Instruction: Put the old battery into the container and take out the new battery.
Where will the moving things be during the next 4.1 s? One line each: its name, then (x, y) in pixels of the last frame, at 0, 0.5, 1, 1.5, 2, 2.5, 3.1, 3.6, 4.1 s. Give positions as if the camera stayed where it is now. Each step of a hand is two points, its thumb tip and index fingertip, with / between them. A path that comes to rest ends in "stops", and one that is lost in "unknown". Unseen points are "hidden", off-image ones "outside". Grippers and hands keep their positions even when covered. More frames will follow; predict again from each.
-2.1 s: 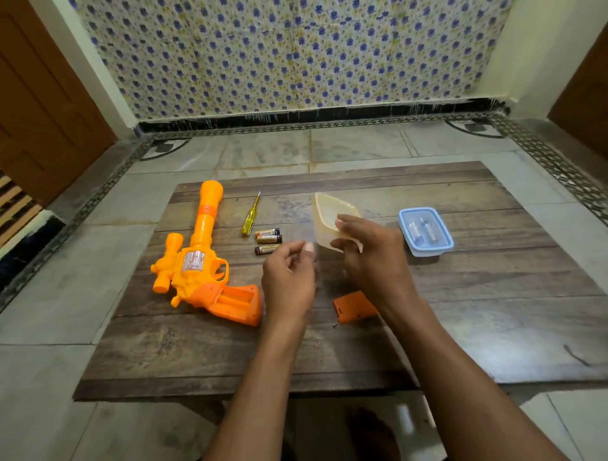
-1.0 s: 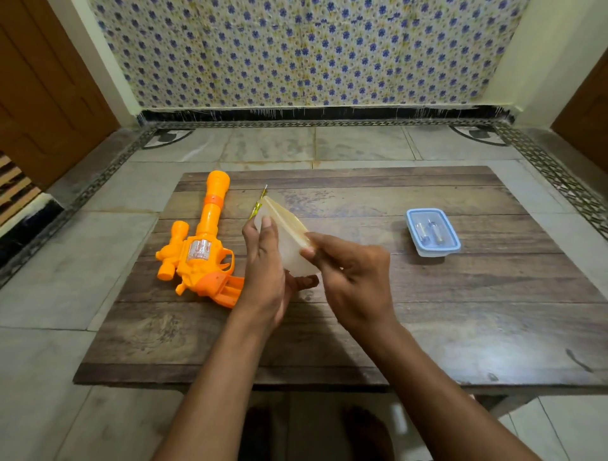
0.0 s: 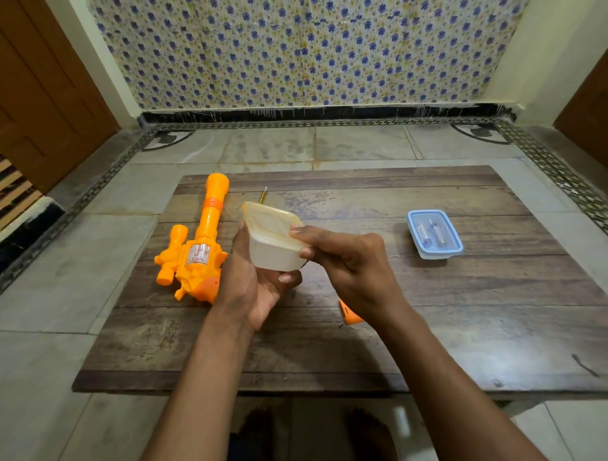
large white plastic container: (276, 243) (285, 246) (318, 252) (336, 248) (345, 234) stops
beige translucent lid: (275, 225) (295, 204) (358, 214) (390, 239) (403, 211) (375, 192) (335, 189) stops
bunch of three AA batteries: (277, 235) (277, 235) (277, 235) (277, 235) (277, 235) (277, 235) (277, 235) (285, 237) (292, 239)
left hand: (251, 219)/(290, 223) (259, 223)/(294, 223) (289, 218)/(332, 232) (329, 243)/(335, 253) (330, 226)/(324, 242) (323, 226)/(321, 244) (318, 223)/(320, 239) (283, 218)/(292, 207) (275, 237)/(290, 223)
right hand: (308, 246)/(298, 230) (337, 208)/(330, 203) (396, 201)/(394, 193) (417, 206)/(412, 181) (430, 201)/(434, 177) (412, 183)/(406, 164) (348, 185)/(360, 176) (362, 197)/(368, 191) (363, 236)/(373, 224)

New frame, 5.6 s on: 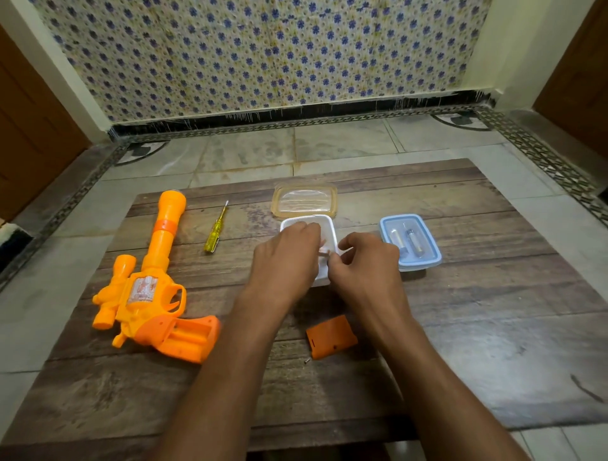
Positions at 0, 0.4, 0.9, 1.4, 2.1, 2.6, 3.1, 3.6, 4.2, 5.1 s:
large white plastic container: (318, 243) (317, 247) (317, 247) (319, 245) (315, 247) (313, 245) (314, 244) (312, 250) (315, 246) (302, 246)
beige translucent lid: (304, 201) (304, 201) (304, 201) (304, 201) (304, 201) (307, 196) (306, 199) (305, 197) (316, 233) (302, 240)
bunch of three AA batteries: (323, 252) (325, 261) (320, 263) (321, 261) (307, 263) stops
left hand: (316, 243)/(314, 241) (311, 234)/(314, 234) (312, 228)/(311, 233) (314, 240)/(315, 233) (298, 221)/(306, 218) (288, 219)/(294, 214) (282, 223)/(285, 219) (277, 226)/(280, 228) (284, 238)/(287, 242) (274, 211)/(292, 233)
right hand: (333, 247)/(340, 241) (330, 247)/(336, 255) (328, 249)/(330, 263) (329, 247)/(332, 261) (330, 250)/(334, 258) (337, 244)/(345, 244) (339, 245)/(347, 245) (340, 209)/(347, 190) (335, 230)/(347, 232) (327, 221)/(319, 232)

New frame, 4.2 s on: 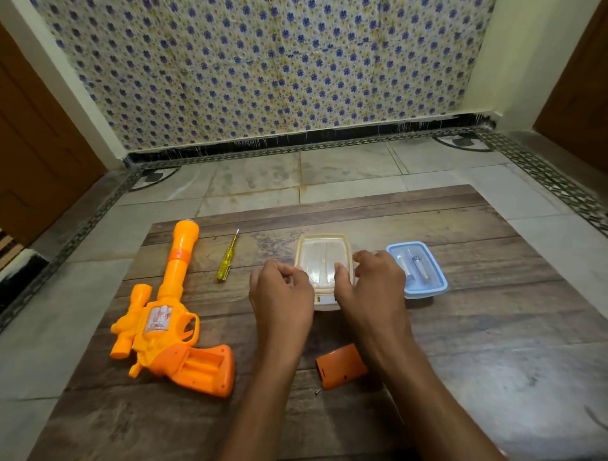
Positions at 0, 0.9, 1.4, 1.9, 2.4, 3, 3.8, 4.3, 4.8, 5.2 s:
large white plastic container: (324, 276) (311, 277) (319, 289) (310, 291) (318, 293) (327, 265) (336, 263) (326, 255) stops
beige translucent lid: (324, 262) (310, 271) (318, 284) (309, 287) (318, 288) (327, 258) (336, 257) (326, 248) stops
small white plastic container: (417, 273) (417, 273) (417, 273) (417, 273) (417, 273) (417, 273) (402, 264) (387, 251) (306, 254) (286, 259)
blue plastic lid: (417, 268) (417, 268) (417, 268) (417, 268) (417, 268) (417, 268) (404, 259) (389, 246) (309, 246) (288, 248)
left hand: (293, 267)/(297, 271) (284, 242)/(301, 262) (292, 235)/(305, 269) (283, 236)/(295, 268) (291, 237)/(307, 271) (331, 276)/(310, 244) (343, 280)/(330, 247) (307, 247)/(307, 238) (290, 244)/(299, 229) (271, 243)/(288, 245)
right hand: (342, 259)/(354, 260) (335, 251)/(328, 261) (346, 238)/(336, 274) (338, 239)/(330, 276) (344, 235)/(338, 276) (343, 259)/(353, 242) (390, 272)/(397, 249) (378, 260)/(393, 236) (313, 268)/(318, 248) (308, 269)/(300, 257)

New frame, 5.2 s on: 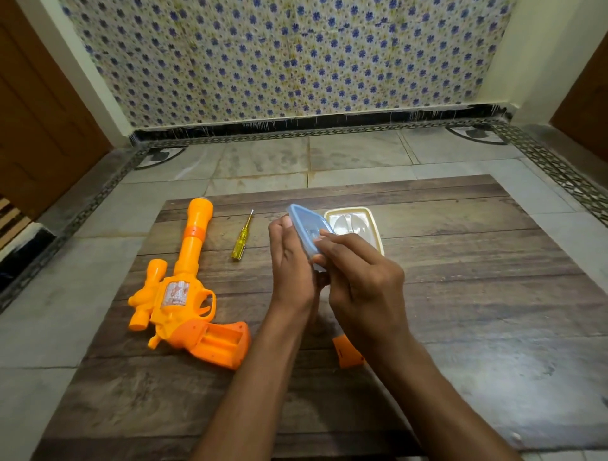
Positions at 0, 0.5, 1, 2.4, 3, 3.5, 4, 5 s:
small white plastic container: (307, 240) (308, 244) (299, 244) (335, 250) (395, 256) (387, 229) (412, 262) (462, 284)
blue plastic lid: (311, 229) (308, 228) (300, 230) (402, 237) stops
AA battery: hidden hidden hidden (339, 253) (391, 261) (434, 268) (455, 262) (501, 250)
AA battery: hidden hidden hidden (330, 249) (381, 261) (423, 271) hidden hidden
left hand: (293, 224)/(309, 226) (279, 219)/(305, 224) (284, 222)/(316, 230) (315, 232)/(333, 228) (394, 232)/(383, 214) (356, 219)/(376, 209) (395, 249)/(394, 237) (489, 308)/(446, 269)
right hand: (333, 250)/(323, 238) (330, 251)/(323, 236) (348, 248)/(327, 235) (396, 240)/(419, 238) (408, 238)/(384, 248) (430, 248)/(413, 244) (446, 232)/(428, 241) (483, 234)/(471, 242)

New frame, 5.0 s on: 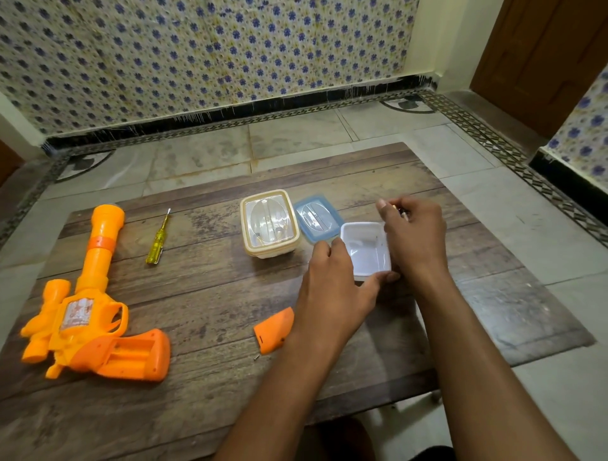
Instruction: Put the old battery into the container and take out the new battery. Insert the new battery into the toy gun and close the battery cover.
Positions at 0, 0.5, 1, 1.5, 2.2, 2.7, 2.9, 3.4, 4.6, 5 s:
orange toy gun: (82, 319) (82, 319) (82, 319) (82, 319) (89, 317) (94, 308) (95, 305) (92, 299) stops
AA battery: (401, 212) (369, 215) (263, 255) (192, 277) hidden hidden hidden hidden (188, 258) (174, 246)
left hand: (388, 268)/(356, 238) (352, 270)/(331, 232) (206, 276)/(194, 260) (95, 302)/(82, 295) (93, 319)/(36, 349) (100, 302)/(71, 326) (116, 301)/(51, 323) (104, 299)/(60, 319) (101, 296)/(78, 307) (105, 295)/(80, 311)
right hand: (384, 199)/(376, 209) (362, 205)/(343, 204) (254, 250)/(237, 249) (192, 258)/(181, 267) (112, 297)/(136, 297) (102, 328)/(141, 303) (99, 331)/(144, 303) (107, 332)/(141, 292) (176, 257)/(170, 277) (162, 252)/(163, 265)

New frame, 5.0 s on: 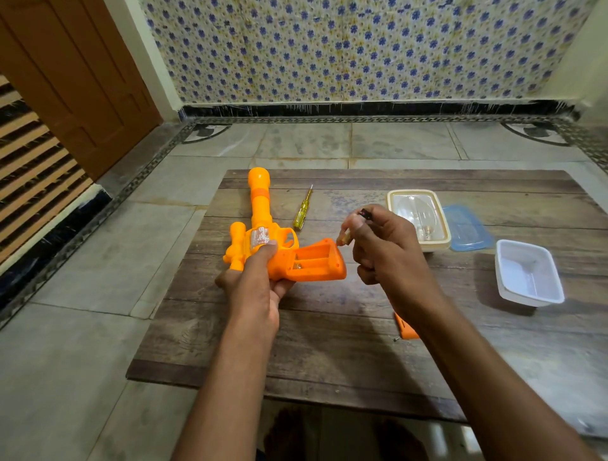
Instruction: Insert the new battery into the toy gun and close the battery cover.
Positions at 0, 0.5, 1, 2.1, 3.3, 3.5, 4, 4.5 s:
AA battery: (362, 217) (328, 241) (316, 269) (311, 265) (315, 275) stops
AA battery: hidden hidden hidden hidden (372, 260) (363, 250) (334, 237) (313, 259)
left hand: (279, 243)/(255, 250) (280, 242)/(256, 250) (283, 242)/(268, 243) (283, 242)/(265, 243) (285, 246)/(264, 245) (287, 247)/(265, 245) (287, 246)/(264, 245) (287, 249)/(270, 245)
right hand: (353, 219)/(345, 231) (326, 253)/(323, 225) (319, 268)/(322, 264) (318, 251)/(337, 250) (359, 256)/(361, 230) (346, 244)/(356, 237) (328, 236)/(333, 224) (313, 264)/(301, 253)

